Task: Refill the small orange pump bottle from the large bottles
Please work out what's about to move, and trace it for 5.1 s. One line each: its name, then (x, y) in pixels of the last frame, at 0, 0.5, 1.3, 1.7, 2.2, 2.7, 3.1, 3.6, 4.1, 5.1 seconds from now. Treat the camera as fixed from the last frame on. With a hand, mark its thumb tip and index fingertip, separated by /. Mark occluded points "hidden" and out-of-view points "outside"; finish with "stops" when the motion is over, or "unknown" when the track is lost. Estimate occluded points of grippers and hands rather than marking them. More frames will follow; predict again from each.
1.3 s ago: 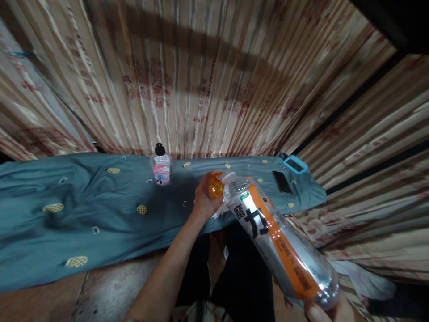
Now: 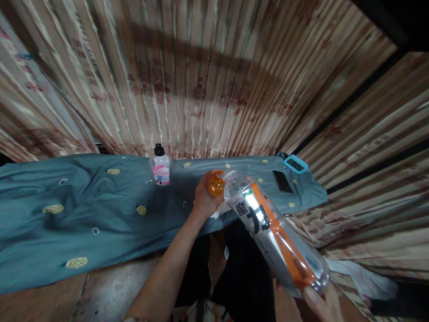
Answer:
large clear bottle with silver and orange label: (276, 234) (269, 225) (260, 216) (259, 216) (249, 214) (226, 206) (188, 202) (155, 206) (137, 199) (140, 195)
left hand: (225, 191)/(220, 175) (225, 186)/(220, 172) (228, 187)/(218, 171) (222, 181)/(217, 171) (204, 190)/(198, 176) (190, 218)/(196, 192) (163, 232)/(173, 197) (160, 217)/(153, 208) (153, 208)/(130, 203) (154, 204)/(135, 195)
right hand: (303, 280)/(297, 252) (297, 260)/(281, 235) (290, 242)/(271, 226) (290, 247)/(269, 219) (279, 249)/(258, 223) (251, 234)/(218, 231) (199, 218)/(175, 235) (170, 218)/(153, 234) (168, 216)/(152, 228) (186, 222)/(173, 230)

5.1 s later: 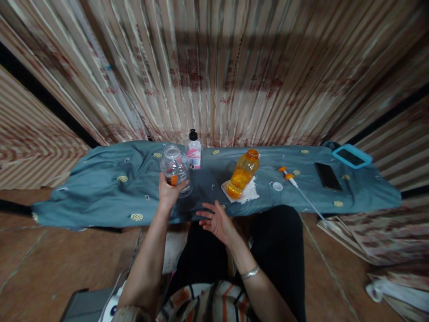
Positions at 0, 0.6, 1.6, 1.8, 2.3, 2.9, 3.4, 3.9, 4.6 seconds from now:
large clear bottle with silver and orange label: (176, 172) (202, 187) (286, 200) (284, 200) (287, 199) (294, 204) (298, 206) (302, 208) (305, 213)
left hand: (188, 180)/(173, 172) (209, 197)/(201, 187) (258, 174)/(241, 147) (256, 173)/(246, 149) (256, 174)/(248, 152) (256, 175)/(249, 152) (257, 174)/(249, 153) (259, 173)/(250, 154) (257, 170)/(250, 155)
right hand: (213, 200)/(202, 205) (228, 198)/(209, 200) (307, 223)/(287, 212) (306, 222)/(288, 213) (309, 220)/(294, 212) (319, 233)/(305, 217) (320, 241)/(317, 219) (323, 242)/(328, 218) (332, 251)/(332, 227)

